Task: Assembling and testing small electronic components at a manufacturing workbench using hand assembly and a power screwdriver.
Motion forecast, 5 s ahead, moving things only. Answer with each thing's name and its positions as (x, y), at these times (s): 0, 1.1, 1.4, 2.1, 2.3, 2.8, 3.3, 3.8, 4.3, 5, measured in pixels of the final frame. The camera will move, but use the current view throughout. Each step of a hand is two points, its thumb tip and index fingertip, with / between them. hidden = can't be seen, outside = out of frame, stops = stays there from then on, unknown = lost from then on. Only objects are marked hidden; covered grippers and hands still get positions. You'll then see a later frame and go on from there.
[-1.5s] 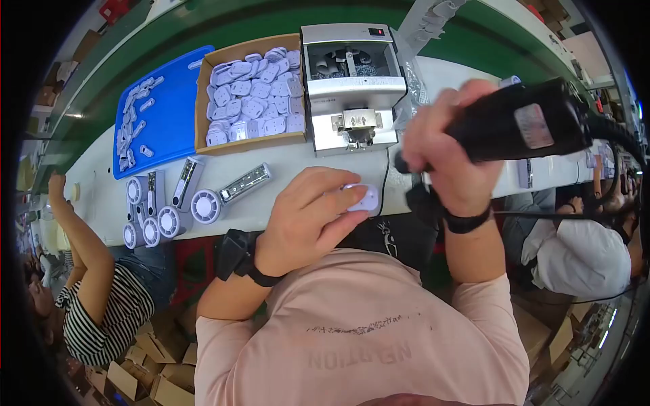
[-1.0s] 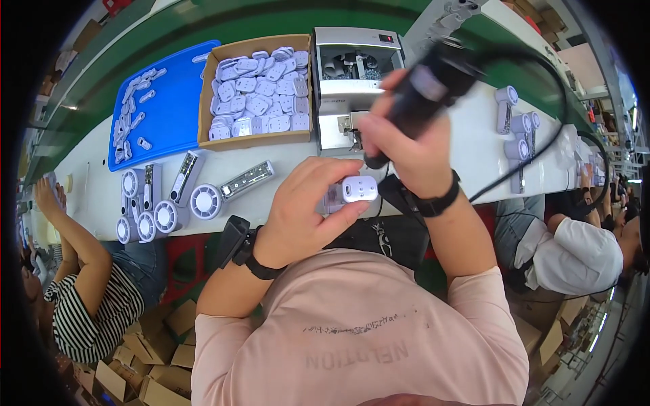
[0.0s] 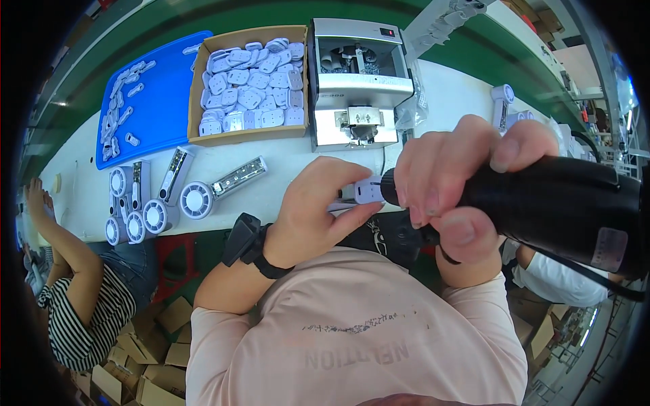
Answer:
black electric screwdriver: (528, 203) (534, 200) (520, 192) (525, 139) (523, 164) (536, 182) (410, 161) (411, 176) (441, 99) (538, 175)
lavender handheld fan: (347, 198) (349, 197) (347, 197) (269, 167) (238, 156) (240, 188) stops
lavender handheld fan: (221, 187) (221, 187) (221, 187) (221, 187) (192, 179) (216, 164) stops
lavender handheld fan: hidden hidden hidden hidden (513, 146) (492, 162) (358, 178) (353, 195) (333, 192) (340, 196)
lavender plastic end cap: hidden hidden hidden hidden hidden hidden hidden (373, 195) (355, 198) (359, 189)
left hand: (373, 209)/(372, 179) (371, 207)/(367, 175) (371, 207)/(367, 176) (266, 201)/(292, 165) (250, 189)/(270, 151) (270, 91)/(278, 76) (287, 109)/(304, 87) (363, 215)/(383, 189) (354, 211)/(362, 191) (361, 201)/(363, 174)
right hand: (448, 211)/(512, 140) (495, 219)/(525, 113) (447, 223)/(502, 123) (500, 135)/(511, 129) (510, 175)/(523, 171) (511, 174)/(527, 168) (375, 190)/(392, 143) (383, 209)/(390, 159) (362, 112)/(395, 74) (475, 180)/(514, 80)

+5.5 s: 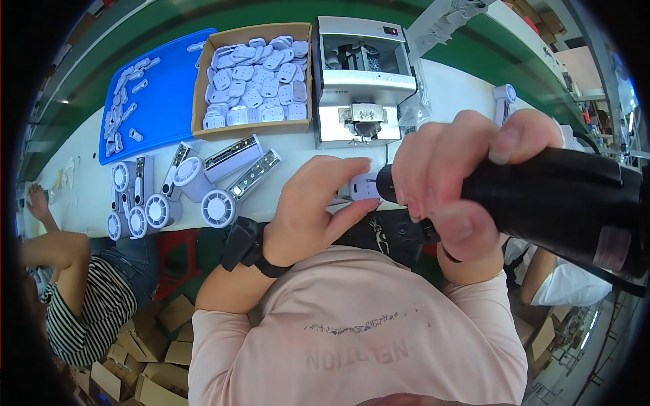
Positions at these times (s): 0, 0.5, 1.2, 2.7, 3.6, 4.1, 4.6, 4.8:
black electric screwdriver: (528, 198) (419, 85) (534, 192) (533, 182) (404, 170) (527, 133) (416, 87) (553, 162)
lavender handheld fan: (345, 193) (336, 192) (339, 185) (274, 189) stops
lavender handheld fan: hidden (498, 150) hidden (500, 150) (345, 182) (357, 189) (338, 195) (343, 195)
lavender plastic end cap: hidden hidden hidden hidden (370, 180) (383, 191) (364, 191) (367, 187)
left hand: (370, 205)/(373, 176) (366, 205)/(357, 165) (367, 204)/(370, 184) (269, 90)/(264, 75) (361, 190)/(366, 161) (372, 208)/(390, 184) (366, 205)/(369, 177) (368, 201)/(371, 172)
right hand: (446, 223)/(508, 139) (365, 113)/(381, 71) (422, 215)/(487, 119) (512, 168)/(526, 165) (370, 200)/(385, 150) (456, 134)/(483, 89) (364, 113)/(383, 77) (483, 138)/(529, 80)

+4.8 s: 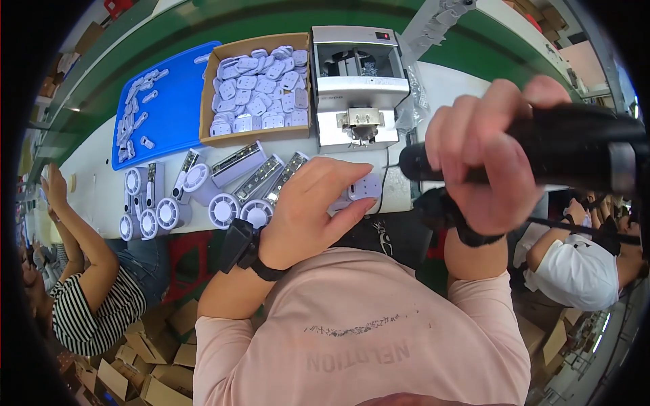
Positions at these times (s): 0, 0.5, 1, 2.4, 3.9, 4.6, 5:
black electric screwdriver: (538, 147) (523, 166) (428, 78) (526, 161) (508, 165) (465, 174) (446, 147)
lavender handheld fan: (345, 197) (355, 198) (348, 201) (365, 194) (362, 183) (338, 189) (338, 189)
lavender handheld fan: hidden hidden hidden hidden (494, 142) (409, 163) (401, 160)
left hand: (367, 201)/(368, 172) (375, 203)/(375, 174) (373, 214)/(362, 186) (372, 204)/(375, 181) (349, 198)/(376, 180) (253, 106)/(258, 97) (339, 157)/(337, 116)
right hand: (463, 129)/(505, 66) (408, 179)/(466, 103) (368, 99)/(395, 60) (449, 169)/(489, 86) (494, 176)/(507, 173) (441, 181)/(455, 152) (405, 177)/(420, 129)

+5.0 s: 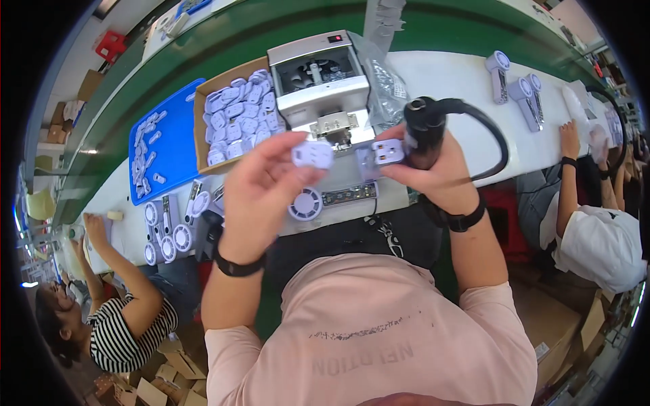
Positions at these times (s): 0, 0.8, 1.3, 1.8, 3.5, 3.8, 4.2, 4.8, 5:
black electric screwdriver: (422, 134) (517, 89) (357, 82) (512, 112) (371, 62) (382, 61) (335, 90) (516, 224) (492, 209)
lavender handheld fan: (378, 157) (366, 170) (354, 180) (361, 170) (363, 180) (363, 177) (363, 181) (367, 163) (366, 162)
lavender plastic end cap: (312, 155) (375, 188) (363, 210) (376, 184) (379, 212) (380, 208) (380, 212) (383, 174) (382, 173)
left hand: (307, 169)/(300, 131) (367, 208)/(372, 182) (358, 222)/(358, 199) (371, 200)/(372, 170) (377, 221)/(375, 195) (377, 221)/(373, 194) (377, 224)/(375, 199) (381, 189)/(381, 165) (382, 191)/(381, 167)
right hand: (385, 174)/(392, 122) (450, 110)/(464, 54) (312, 142)/(310, 94) (524, 146)/(506, 27) (324, 132)/(317, 78) (326, 121)/(327, 62) (316, 133)/(309, 80) (487, 270)/(530, 153) (442, 243)/(480, 140)

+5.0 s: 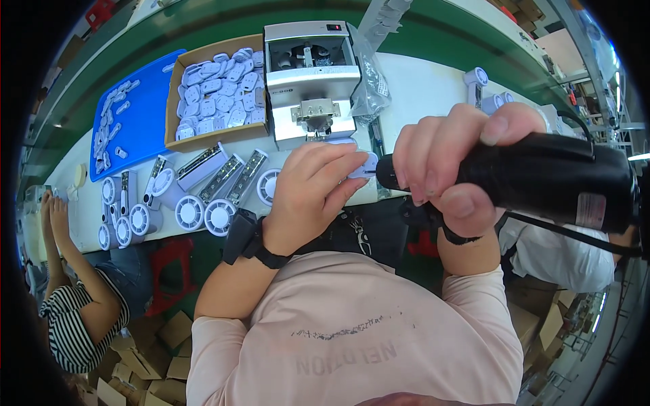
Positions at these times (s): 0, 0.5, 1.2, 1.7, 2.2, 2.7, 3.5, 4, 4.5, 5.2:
black electric screwdriver: (523, 178) (535, 190) (425, 132) stops
lavender handheld fan: (210, 189) (210, 189) (210, 189) (215, 190) (221, 193) (227, 192) (218, 197) (212, 184) stops
lavender handheld fan: (188, 171) (188, 171) (188, 171) (188, 171) (197, 172) (193, 183) stops
lavender handheld fan: (237, 192) (237, 192) (237, 192) (237, 192) (237, 192) (243, 196) (250, 204) (245, 199) (243, 201) (247, 197)
lavender handheld fan: (271, 186) (271, 186) (271, 186) (294, 190) (295, 189) (298, 175) hidden hidden hidden hidden
lavender handheld fan: (347, 152) (347, 157) (314, 154) (330, 163) (343, 168) (377, 154) (374, 149) stops
narrow lavender fan handle cover: hidden hidden hidden (121, 154) (121, 154) (121, 154) (118, 143) (259, 187) (257, 192) (251, 194)
left hand: (359, 183)/(364, 158) (364, 185)/(369, 157) (364, 181)/(376, 160) (239, 231)/(220, 194) (200, 199)/(190, 172) (256, 236)/(230, 193) (265, 228)/(248, 196) (256, 223)/(241, 193) (254, 206)/(246, 195) (253, 207)/(245, 198)
right hand: (452, 221)/(498, 130) (472, 198)/(504, 133) (418, 133)/(438, 116) (339, 213)/(330, 172) (335, 200)/(326, 178) (351, 182)/(343, 151) (126, 145)/(125, 139) (273, 179)/(258, 173) (276, 197)/(270, 188) (267, 191)/(267, 185)

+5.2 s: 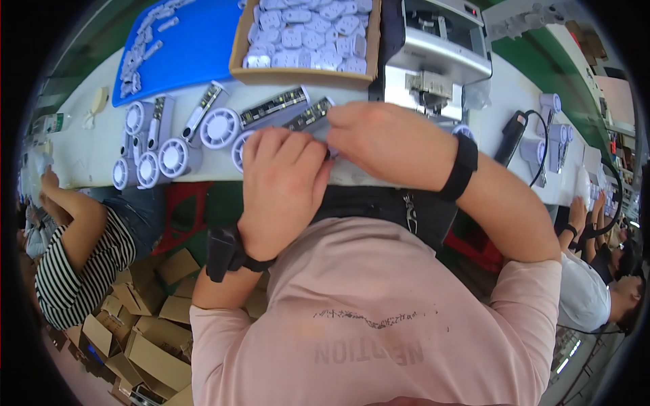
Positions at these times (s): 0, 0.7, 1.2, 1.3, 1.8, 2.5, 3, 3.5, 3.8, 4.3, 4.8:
lavender handheld fan: (329, 154) (327, 156) (326, 161) (324, 160) (324, 167) (334, 165) (336, 158) (337, 163) (340, 163) (344, 166) (343, 159)
narrow lavender fan handle cover: (334, 151) (335, 151) (334, 157) (333, 155) (335, 144) (340, 161) (346, 161) (341, 166) (344, 168) (349, 167) (346, 158)
left hand: (327, 165)/(323, 154) (324, 164)/(323, 152) (325, 169)/(326, 152) (325, 169)/(326, 151) (321, 183)/(323, 153) (333, 173)/(334, 152) (335, 175)/(337, 157) (331, 175)/(332, 156) (335, 179)/(334, 160) (338, 182)/(338, 158) (335, 170)/(337, 151)
right hand: (349, 152)/(352, 145) (349, 149)/(351, 137) (351, 158)/(352, 142) (349, 155)/(349, 142) (358, 148)/(355, 139) (356, 165)/(362, 156) (370, 160)/(373, 154) (377, 168)/(381, 162) (384, 177)/(388, 171) (381, 170)/(385, 164) (373, 159)/(374, 151)

